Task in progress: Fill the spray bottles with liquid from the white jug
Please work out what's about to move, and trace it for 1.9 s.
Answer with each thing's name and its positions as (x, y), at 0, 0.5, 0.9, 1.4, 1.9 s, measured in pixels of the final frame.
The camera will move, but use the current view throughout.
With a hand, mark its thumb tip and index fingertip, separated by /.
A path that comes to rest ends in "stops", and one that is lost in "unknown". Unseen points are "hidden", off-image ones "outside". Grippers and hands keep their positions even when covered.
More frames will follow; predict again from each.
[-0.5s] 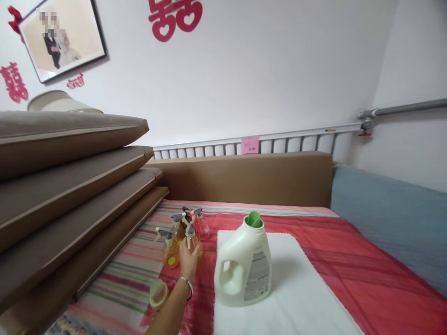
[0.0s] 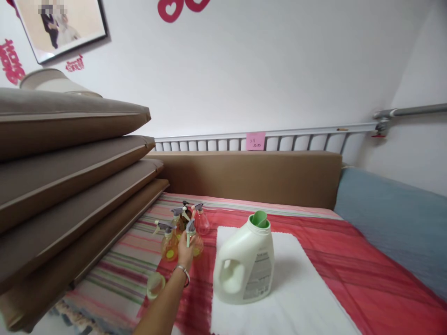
yellow-green clear spray bottle: (195, 245) (205, 320) (217, 316) (204, 309) outside
grey and pale green spray head with tube: (190, 228) (209, 309) outside (230, 306) (235, 314)
left hand: (198, 234)/(193, 230) (213, 313)/(212, 296) (223, 324)/(224, 299) (213, 321)/(206, 285) outside/(209, 305)

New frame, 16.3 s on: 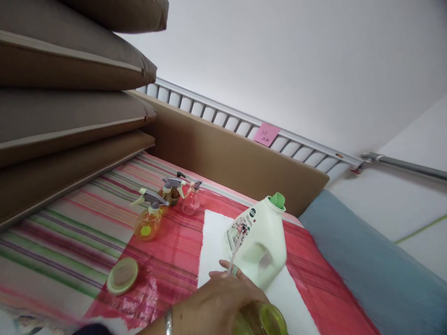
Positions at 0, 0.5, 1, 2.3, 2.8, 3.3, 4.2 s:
yellow-green clear spray bottle: hidden (251, 313) (241, 296) (223, 267) stops
grey and pale green spray head with tube: hidden hidden (252, 244) (241, 248) stops

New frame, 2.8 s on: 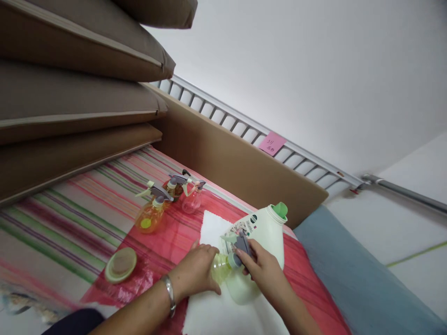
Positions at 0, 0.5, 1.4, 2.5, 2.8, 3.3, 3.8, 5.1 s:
grey and pale green spray head with tube: (240, 250) (240, 252) (241, 253) (241, 254) (238, 253) (239, 261) (235, 250) (234, 254)
right hand: (238, 247)/(237, 249) (235, 260)/(234, 254) (232, 263)/(232, 251) (256, 286)/(249, 267) (237, 251)/(231, 239) (251, 256)/(229, 249) (257, 243)/(234, 234) (235, 242)/(233, 228)

